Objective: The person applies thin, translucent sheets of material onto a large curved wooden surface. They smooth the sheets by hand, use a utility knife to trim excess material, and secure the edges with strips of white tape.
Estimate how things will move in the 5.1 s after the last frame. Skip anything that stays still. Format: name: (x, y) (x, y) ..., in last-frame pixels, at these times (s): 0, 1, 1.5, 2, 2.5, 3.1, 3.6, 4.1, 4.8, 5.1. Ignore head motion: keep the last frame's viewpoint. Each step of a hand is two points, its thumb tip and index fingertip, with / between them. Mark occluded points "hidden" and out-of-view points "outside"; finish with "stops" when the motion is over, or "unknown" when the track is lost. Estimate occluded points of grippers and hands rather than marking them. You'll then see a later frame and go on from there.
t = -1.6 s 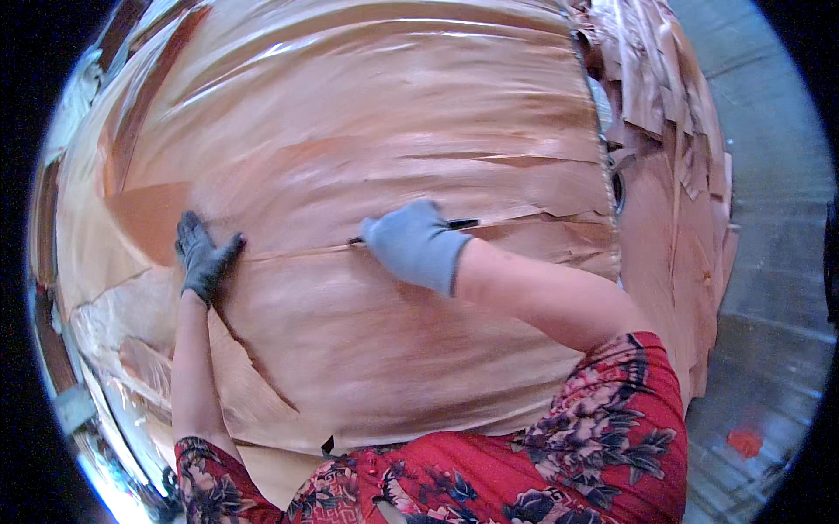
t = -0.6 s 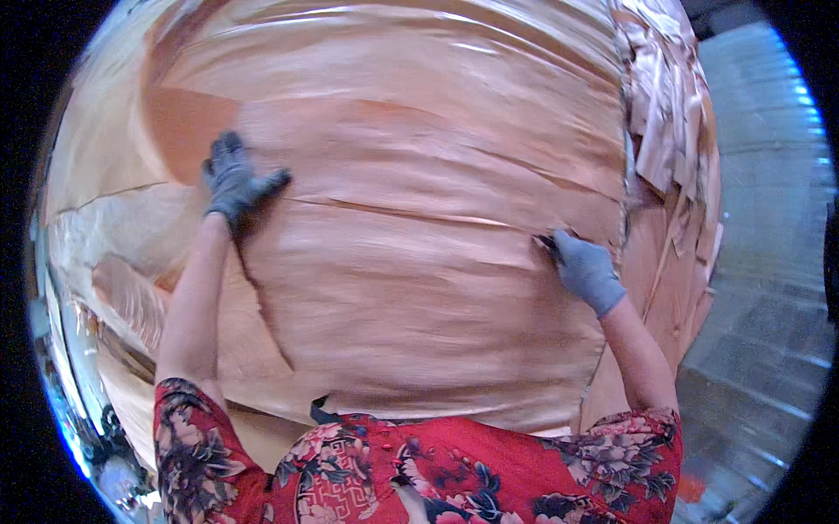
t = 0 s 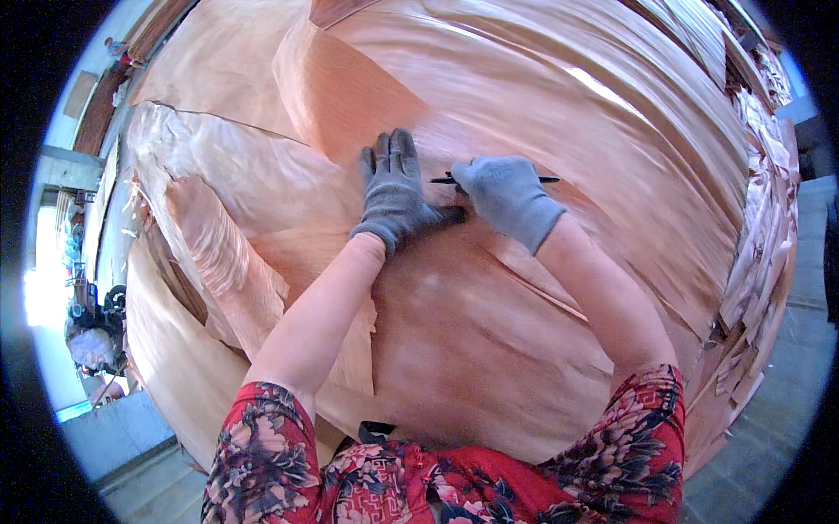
black utility knife: (496, 179) (572, 211) (659, 283) (691, 313) (706, 335) (602, 261) (575, 235) (572, 245) (572, 245) (569, 236)
long curled veneer strip: (413, 128) (413, 128) (413, 128) (413, 128) (413, 128) (413, 128) (413, 128) (429, 98) (405, 13) (405, 13)
left hand: (461, 213)/(398, 132) (393, 199)/(362, 130) (371, 189)/(353, 126) unknown
right hand: (467, 186)/(470, 183) (547, 215)/(541, 207) (651, 278)/(647, 274) (686, 310)/(683, 306) (702, 332)/(700, 324) (603, 260)/(612, 259) (567, 237)/(576, 227) (561, 241)/(566, 230) (562, 235)/(568, 231) (540, 216)/(556, 216)

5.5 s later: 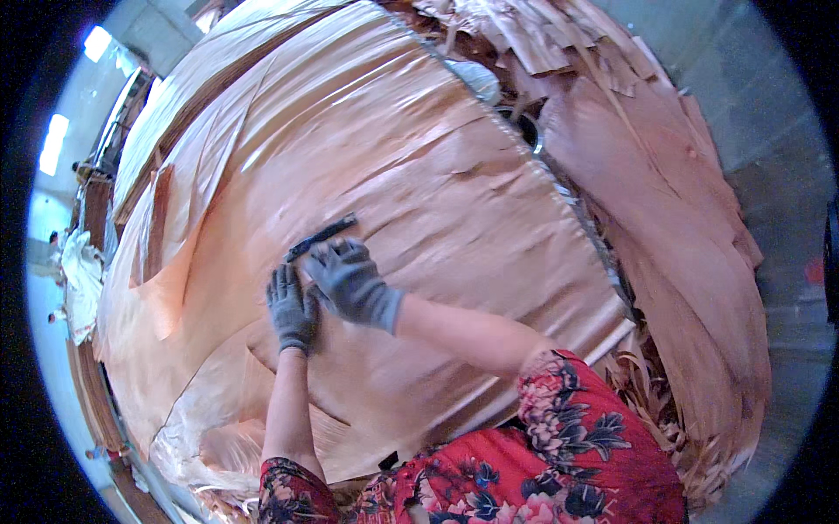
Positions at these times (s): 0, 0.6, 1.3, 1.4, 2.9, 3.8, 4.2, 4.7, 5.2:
short white tape strip: hidden hidden hidden hidden hidden (545, 131) (562, 133) (552, 134) (517, 159)
left hand: (309, 291)/(288, 265) (310, 257)/(282, 233) (459, 298)/(436, 268) (459, 300)/(436, 270) (532, 307)/(487, 291) (554, 189)/(545, 209) (565, 143)/(573, 149) (557, 134)/(563, 141) (525, 182)/(538, 188)
right hand: (320, 281)/(316, 269) (598, 431)/(603, 425) (662, 388)/(662, 388) (664, 388)/(664, 388) (571, 205)/(546, 194) (547, 135)/(544, 141) (565, 140)/(558, 145) (554, 133)/(550, 139) (506, 142)/(503, 145)

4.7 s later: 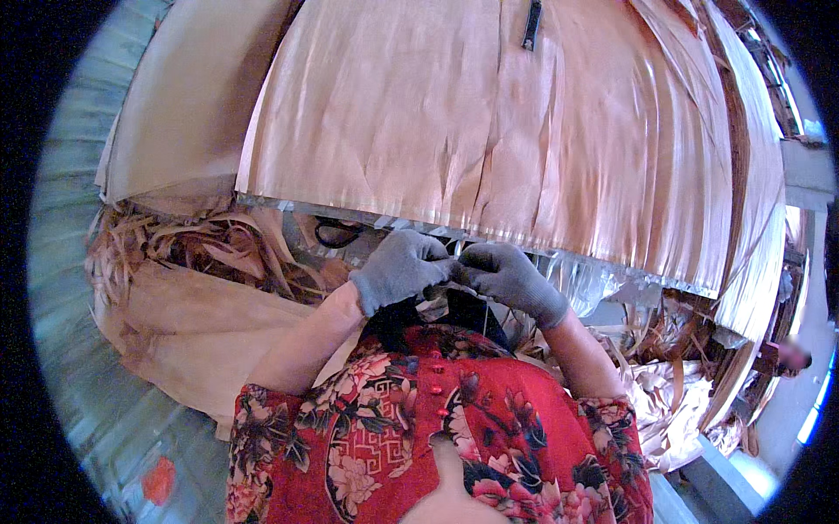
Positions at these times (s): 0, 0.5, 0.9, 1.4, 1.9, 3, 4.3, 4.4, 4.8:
short white tape strip: (459, 262) (467, 214) (465, 213) (473, 216) hidden (524, 219) (543, 222) stops
left hand: (455, 269)/(444, 275) (440, 204)/(423, 214) (439, 176)/(409, 152) (469, 183)/(456, 129) (492, 185)/(457, 135) (512, 260)/(520, 225) (429, 305)/(452, 276) (409, 312)/(426, 292) (439, 308)/(474, 280)
right hand: (458, 273)/(458, 269) (492, 224)/(492, 229) (486, 220)/(490, 223) (484, 221)/(486, 223) (474, 251)/(480, 245) (527, 226)/(540, 225) (568, 305)/(581, 299) (569, 306)/(586, 298) (596, 315)/(603, 305)

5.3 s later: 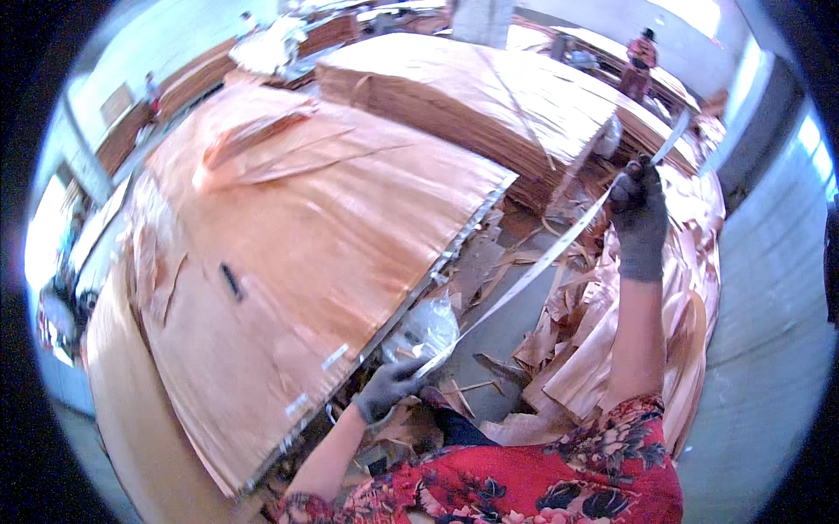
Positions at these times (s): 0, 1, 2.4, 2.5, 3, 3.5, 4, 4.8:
long white tape strip: (551, 255) (403, 379) (386, 385) (390, 384) (351, 431) outside (352, 395) (305, 361)
left hand: (424, 382)/(429, 362) (405, 397)/(394, 382) (363, 407)/(364, 415) (366, 406)/(365, 412) (330, 462)/(330, 467) outside (310, 422)/(310, 426) (287, 378)/(289, 388)
right hand: (650, 167)/(641, 164) (411, 372)/(405, 369) (423, 408)/(399, 396) (433, 411)/(411, 398) (414, 401)/(405, 395) (399, 413)/(384, 404) (412, 361)/(404, 364) (310, 356)/(313, 358)

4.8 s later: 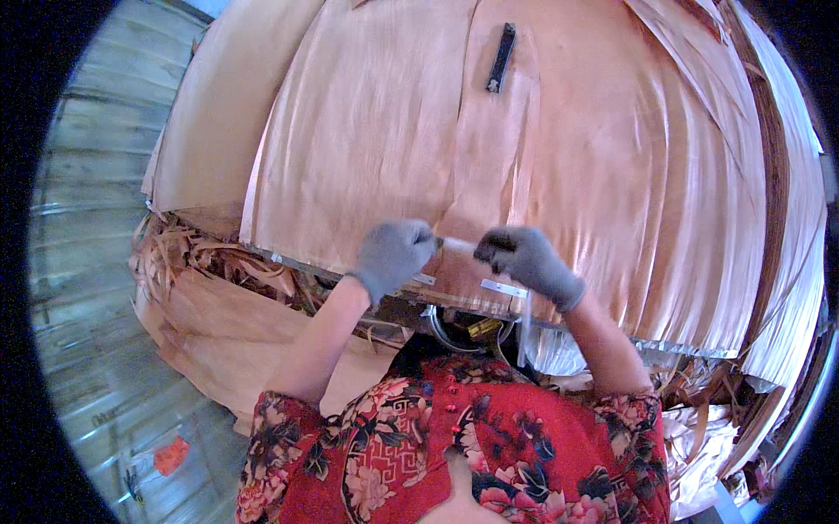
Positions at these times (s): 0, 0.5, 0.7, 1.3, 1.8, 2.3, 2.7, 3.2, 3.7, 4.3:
long white tape strip: (472, 249) (465, 208) (526, 298) (561, 266) (568, 266) (564, 293) (565, 315) (511, 237) hidden hidden
left hand: (434, 242)/(423, 247) (429, 195)/(415, 195) (478, 176)/(470, 128) (494, 186)/(492, 136) (501, 169)/(483, 105) (560, 170)/(561, 120) (542, 161)/(545, 122) (489, 217)/(506, 161) (527, 222)/(537, 179) (478, 284)/(512, 268)
right hand: (485, 255)/(483, 253) (481, 209)/(501, 212) (480, 206)/(497, 210) (544, 188)/(547, 194) (533, 182)/(557, 188) (549, 203)/(555, 210) (534, 254)/(533, 253) (524, 239)/(541, 247) (510, 274)/(512, 270) (493, 337)/(496, 318)

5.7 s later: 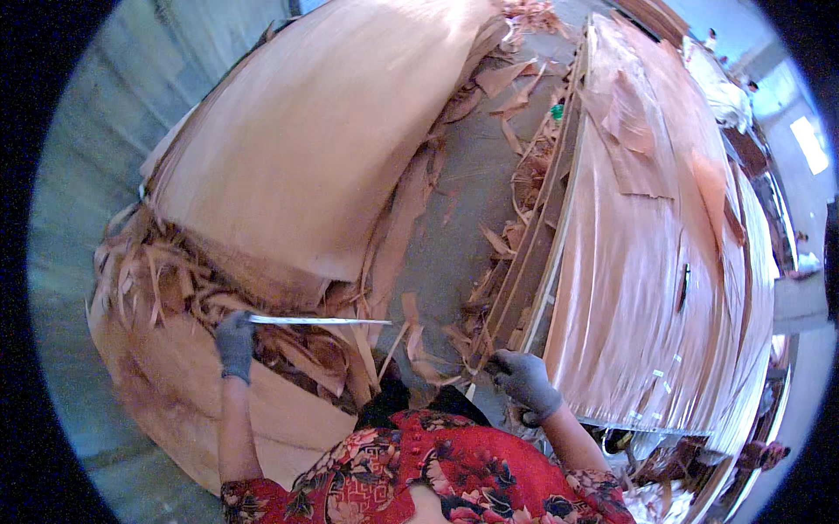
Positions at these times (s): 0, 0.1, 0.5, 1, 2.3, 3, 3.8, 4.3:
long white tape strip: (319, 321) (326, 314) (426, 233) (482, 174) (614, 241) (636, 207) (658, 213) (645, 219)
left hand: (245, 314)/(248, 318) (305, 303)/(304, 303) (429, 234)/(417, 237) (515, 166)/(506, 168) (620, 94)/(620, 77) (632, 96)/(636, 86) (660, 200)/(687, 205) (652, 128)/(668, 126)
right hand: (486, 375)/(490, 362) (480, 356)/(485, 336) (428, 249)/(430, 222) (511, 175)/(504, 177) (661, 276)/(662, 283) (674, 246)/(670, 246) (665, 220)/(660, 219) (657, 228)/(650, 226)

